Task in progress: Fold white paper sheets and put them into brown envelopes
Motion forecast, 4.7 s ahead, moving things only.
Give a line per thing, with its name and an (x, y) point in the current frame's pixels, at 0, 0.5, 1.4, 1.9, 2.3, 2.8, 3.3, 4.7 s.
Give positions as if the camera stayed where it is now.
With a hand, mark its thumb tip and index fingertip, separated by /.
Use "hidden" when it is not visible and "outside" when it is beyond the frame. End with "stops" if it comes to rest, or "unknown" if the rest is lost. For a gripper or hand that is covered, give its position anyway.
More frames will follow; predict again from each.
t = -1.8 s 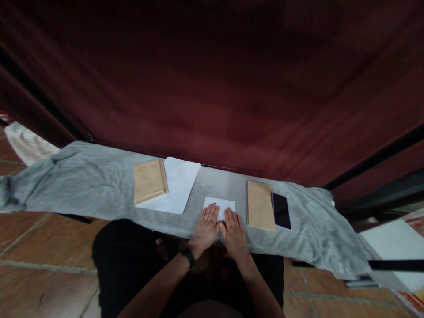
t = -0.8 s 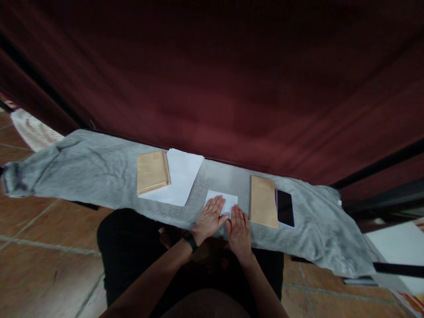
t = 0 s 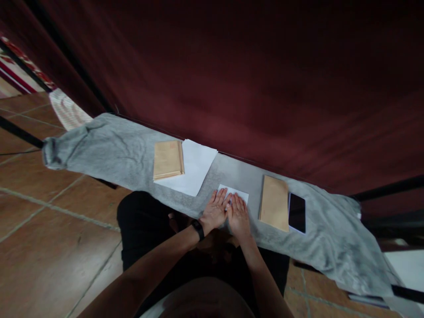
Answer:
left hand: (228, 209)/(231, 195) (228, 208)/(231, 194) (220, 200)/(219, 189) (218, 198)/(218, 185) (217, 191)/(217, 195) (217, 195)/(217, 198) (226, 199)/(228, 193) (234, 213)/(238, 201)
right hand: (229, 207)/(232, 196) (230, 208)/(235, 196) (237, 214)/(247, 202) (235, 216)/(243, 204) (249, 203)/(245, 204) (246, 201)/(247, 195) (246, 201)/(249, 193) (241, 208)/(246, 198)

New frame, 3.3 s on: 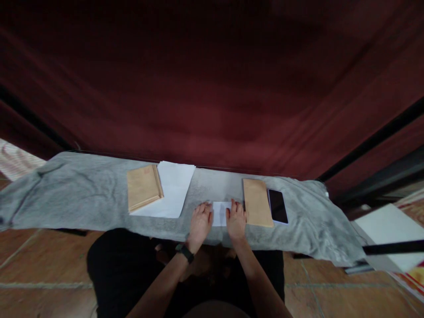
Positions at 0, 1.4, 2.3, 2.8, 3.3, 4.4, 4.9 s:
left hand: (210, 213)/(211, 206) (220, 224)/(222, 211) (219, 226)/(221, 212) (221, 226)/(221, 211) (220, 222)/(219, 209) (223, 215)/(221, 203) (209, 215)/(206, 201)
right hand: (230, 209)/(232, 200) (227, 218)/(230, 206) (221, 218)/(223, 206) (225, 226)/(227, 213) (226, 235)/(228, 220) stops

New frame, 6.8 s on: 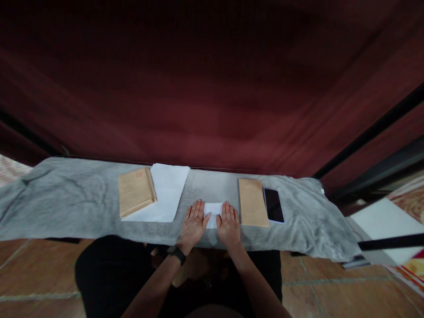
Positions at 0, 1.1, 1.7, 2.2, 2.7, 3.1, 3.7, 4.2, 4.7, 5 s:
left hand: (208, 216)/(204, 203) (201, 200)/(201, 201) (200, 226)/(205, 223) (200, 229)/(207, 221) (212, 214)/(212, 202) (207, 215)/(203, 202) (204, 216)/(203, 203) (200, 218)/(193, 206) stops
right hand: (219, 217)/(224, 205) (224, 216)/(228, 204) (225, 220)/(222, 208) (216, 224)/(212, 218) (219, 223)/(215, 213) (218, 221)/(216, 211) (211, 214)/(213, 202) (212, 213)/(216, 201) (219, 214)/(222, 202) (213, 224)/(213, 211)

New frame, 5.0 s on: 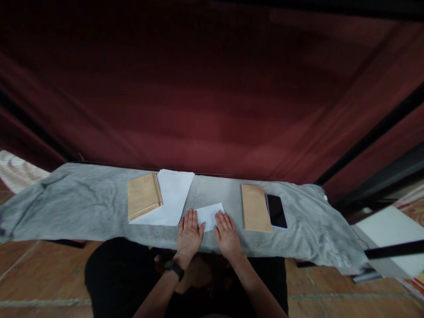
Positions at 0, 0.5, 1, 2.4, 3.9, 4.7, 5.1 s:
left hand: (203, 224)/(196, 212) (199, 224)/(196, 213) (199, 214)/(201, 209) (204, 231)/(212, 226) (203, 225)/(201, 212) (207, 223)/(202, 211) (204, 224)/(198, 213)
right hand: (217, 228)/(217, 215) (218, 232)/(223, 219) (219, 233)/(222, 219) (216, 227)/(214, 216) (207, 222)/(210, 210) (214, 220)/(220, 208) (216, 220)/(222, 208)

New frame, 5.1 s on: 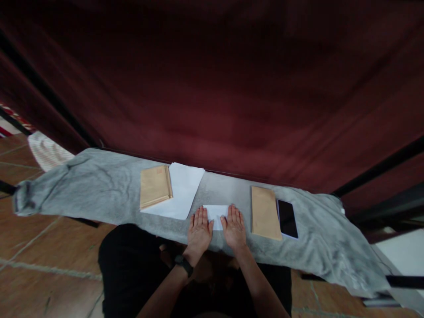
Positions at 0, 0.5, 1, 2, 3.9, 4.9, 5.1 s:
brown envelope: (155, 185) (155, 185) (155, 185) (155, 185) (148, 202) (203, 236) (203, 236)
left hand: (211, 222)/(205, 209) (228, 223)/(223, 210) (227, 233)/(224, 216) (228, 241)/(228, 220) (150, 216)/(150, 217) (212, 254)/(211, 254) (218, 258)/(217, 261)
right hand: (223, 219)/(230, 207) (225, 220)/(229, 208) (226, 220)/(230, 208) (231, 228)/(231, 218) (217, 230)/(216, 218) (223, 250)/(217, 239) (225, 238)/(221, 234)

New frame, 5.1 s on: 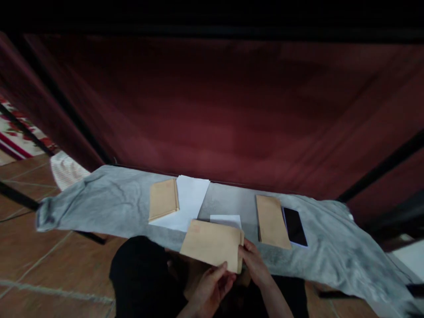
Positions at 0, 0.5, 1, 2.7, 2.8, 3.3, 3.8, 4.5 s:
folded white paper sheet: (226, 222) (226, 222) (226, 222) (226, 222) (226, 222) (228, 226) (238, 217) (241, 228)
brown envelope: (213, 245) (228, 249) (234, 246) (221, 267) (216, 250) (203, 238) (202, 238) (206, 241)
left hand: (229, 266)/(228, 270) (227, 266)/(234, 234) (229, 257)/(239, 232) (205, 274)/(223, 256) (196, 258)/(208, 237) (192, 249)/(191, 227) (191, 252)/(190, 228) (194, 254)/(195, 229)
right hand: (235, 246)/(230, 243) (244, 245)/(238, 242) (256, 239)/(254, 238) unknown

